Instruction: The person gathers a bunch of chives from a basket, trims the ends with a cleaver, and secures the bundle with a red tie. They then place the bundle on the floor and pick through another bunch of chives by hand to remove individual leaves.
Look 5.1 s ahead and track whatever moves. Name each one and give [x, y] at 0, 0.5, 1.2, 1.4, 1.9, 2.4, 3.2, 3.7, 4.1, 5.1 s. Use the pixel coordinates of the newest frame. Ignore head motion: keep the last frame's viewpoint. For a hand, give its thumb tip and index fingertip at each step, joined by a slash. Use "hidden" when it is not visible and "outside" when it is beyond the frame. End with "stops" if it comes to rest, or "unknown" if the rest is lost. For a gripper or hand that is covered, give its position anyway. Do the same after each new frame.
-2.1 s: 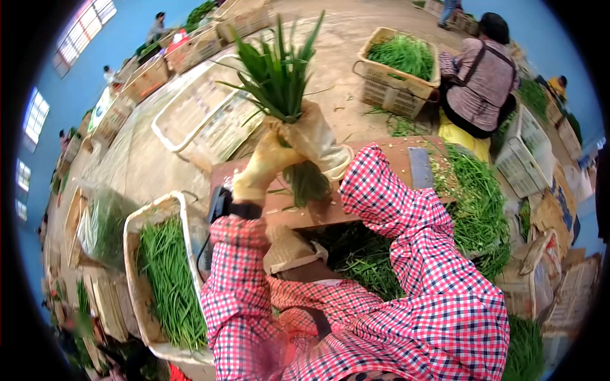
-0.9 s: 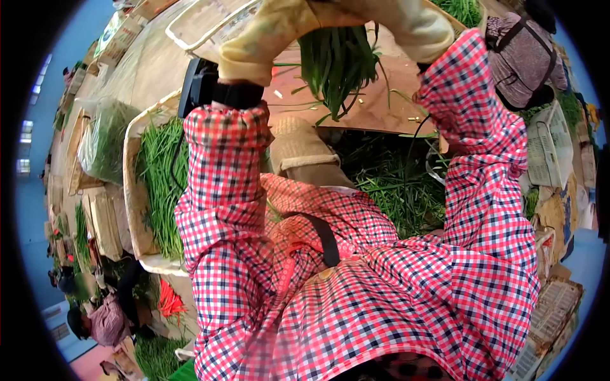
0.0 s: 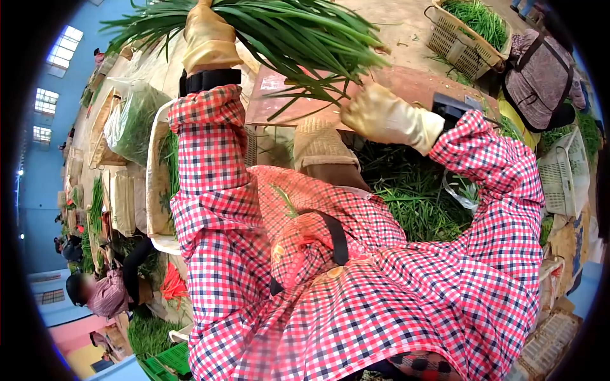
bunch of green chives: [272, 29] [272, 31] [262, 40] [266, 40] [275, 42] [258, 45] [256, 42] [268, 40] [276, 42] [272, 80]
left hand: outside [193, 16]/[200, 6] [185, 24]/[199, 18] [190, 21]/[204, 17] [204, 26]/[215, 22] [192, 46]/[201, 36] [205, 38]/[211, 32] [204, 38]/[218, 32] [199, 38]/[214, 33] [212, 62]/[226, 57]
right hand: [357, 120]/[348, 108] [346, 68]/[327, 59] [344, 74]/[328, 67] [344, 77]/[335, 72] [381, 80]/[360, 86] [380, 130]/[393, 104] [334, 92]/[302, 100] [338, 116]/[328, 128] [364, 92]/[353, 82] [378, 127]/[378, 101]

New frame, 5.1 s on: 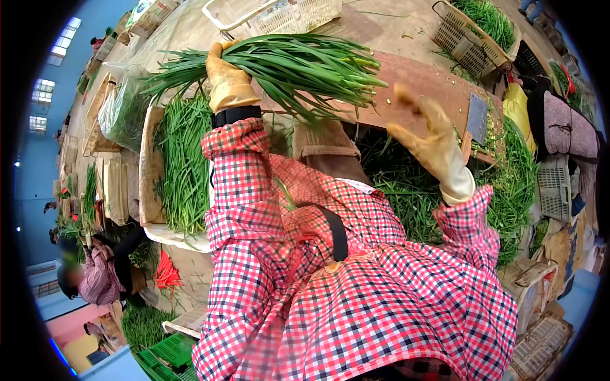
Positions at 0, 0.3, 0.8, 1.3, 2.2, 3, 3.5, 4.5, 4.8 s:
bunch of green chives: [278, 67] [276, 68] [276, 83] [281, 92] [261, 127] [270, 139] [261, 149] [258, 147] [258, 145]
left hand: [215, 45]/[231, 41] [213, 46]/[226, 44] [205, 54]/[213, 58] [206, 66]/[216, 67] [191, 111]/[199, 114] [195, 118]/[200, 128] [179, 120]/[187, 121] [169, 119]/[178, 123] [166, 118]/[176, 122]
right hand: [391, 129]/[394, 103] [366, 125]/[364, 110] [358, 109]/[360, 97] [398, 127]/[395, 104] [405, 149]/[403, 132] [344, 140]/[334, 128] [332, 172]/[335, 153] [396, 186]/[388, 180] [371, 156]/[366, 124]

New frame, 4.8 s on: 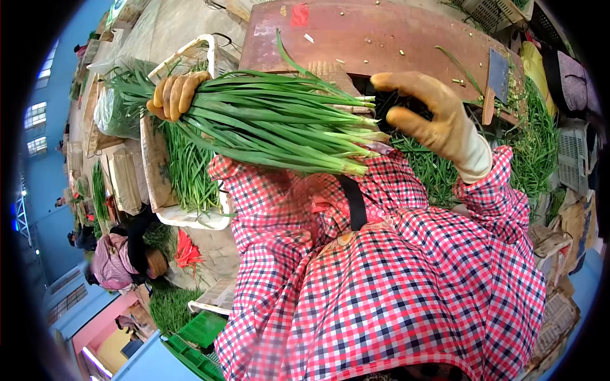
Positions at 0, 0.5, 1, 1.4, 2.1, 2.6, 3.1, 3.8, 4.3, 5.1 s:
bunch of green chives: [255, 114] [256, 114] [249, 113] [253, 102] [267, 76] [273, 84] [270, 72] [271, 84] [269, 75] [281, 71]
left hand: [146, 109]/[158, 110] [148, 117]/[160, 118] [144, 114]/[159, 114] [153, 82]/[162, 81] [169, 72]/[178, 70] [181, 69]/[190, 68] [185, 104]/[190, 69] [185, 65]/[198, 64] [189, 72]/[202, 67] [204, 76]/[218, 63]
right hand: [391, 119]/[381, 80] [401, 132]/[400, 115] [426, 141]/[427, 132] [358, 108]/[350, 79] [442, 71]/[443, 62] [397, 49]/[378, 42] [390, 88]/[387, 71] [370, 79]/[365, 61] [448, 79]/[426, 68] [364, 84]/[353, 73]

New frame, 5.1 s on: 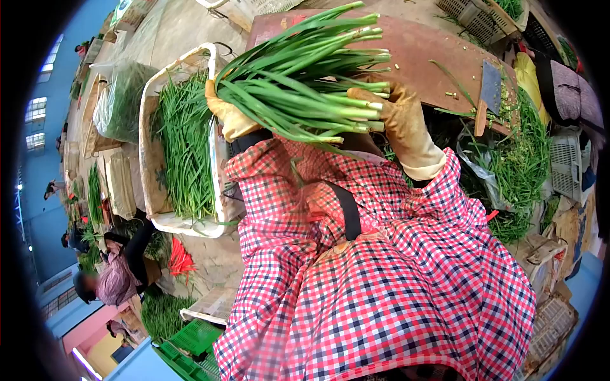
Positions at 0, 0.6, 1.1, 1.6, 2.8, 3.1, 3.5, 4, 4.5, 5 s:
bunch of green chives: [281, 84] [284, 74] [279, 64] [273, 67] [267, 71] [271, 61] [278, 63] [285, 71] [291, 79] [301, 81]
left hand: [207, 84]/[221, 72] [223, 75]/[237, 59] [217, 78]/[231, 67] [208, 85]/[223, 68] [193, 78]/[207, 63] [202, 75]/[216, 62] [216, 74]/[226, 59] [216, 69]/[229, 67] [218, 69]/[230, 64] [228, 65]/[235, 57]
right hand: [361, 98]/[351, 88] [362, 98]/[358, 84] [368, 71]/[378, 77] [334, 73]/[349, 32] [414, 74]/[407, 57] [381, 79]/[373, 59] [363, 86]/[355, 90] [381, 73]/[370, 64] [391, 69]/[376, 59] [405, 90]/[399, 77]

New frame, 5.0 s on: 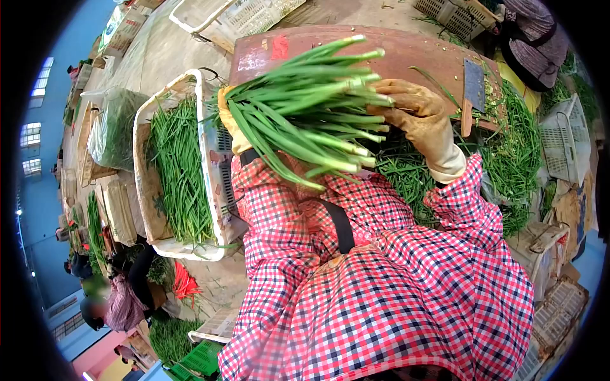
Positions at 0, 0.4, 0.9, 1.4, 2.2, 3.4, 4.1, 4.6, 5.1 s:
bunch of green chives: [288, 107] [273, 139] [264, 151] [258, 158] [254, 169] [268, 136] [267, 128] [279, 123] [280, 136]
short chive leaf piece: hidden hidden hidden hidden [311, 97] [331, 86] stops
left hand: [219, 95]/[225, 89] [184, 120]/[193, 122] [169, 145]/[182, 149] [163, 153]/[178, 156] [155, 173]/[172, 175] [195, 98]/[201, 103] [204, 105]/[212, 108] [211, 116]/[226, 107] [214, 113]/[225, 105]
right hand: [382, 112]/[375, 101] [437, 118]/[429, 106] [391, 168]/[395, 163] [354, 155]/[362, 150] [321, 101]/[320, 97] [352, 115]/[348, 106] [325, 140]/[324, 121] [421, 107]/[400, 91] [356, 120]/[345, 99]

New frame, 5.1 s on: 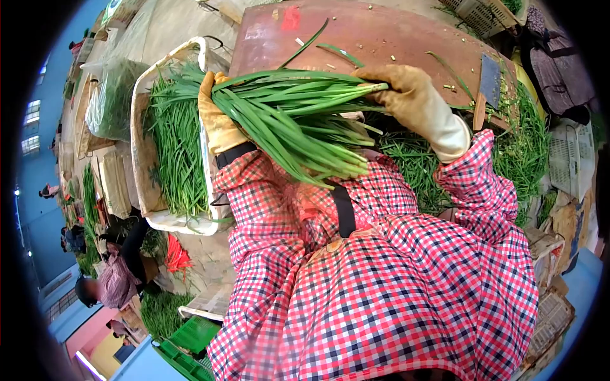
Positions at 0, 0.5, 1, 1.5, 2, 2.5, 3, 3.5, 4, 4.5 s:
bunch of green chives: [278, 110] [283, 111] [276, 110] [271, 102] [262, 105] [265, 99] [265, 82] [259, 76] [262, 74] [269, 75]
left hand: [207, 82]/[219, 73] [221, 81]/[229, 82] [207, 77]/[215, 85] [201, 89]/[209, 91] [186, 99]/[190, 99] [185, 96]/[199, 97] [198, 96]/[205, 89] [196, 100]/[202, 90] [195, 99]/[209, 82] [188, 104]/[201, 88]
right hand: [365, 97]/[355, 73] [370, 79]/[365, 69] [380, 88]/[376, 78] [417, 71]/[417, 74] [346, 106]/[362, 100] [359, 94]/[353, 84] [350, 99]/[351, 94] [377, 69]/[341, 80] [365, 56]/[363, 31] [339, 63]/[354, 28]

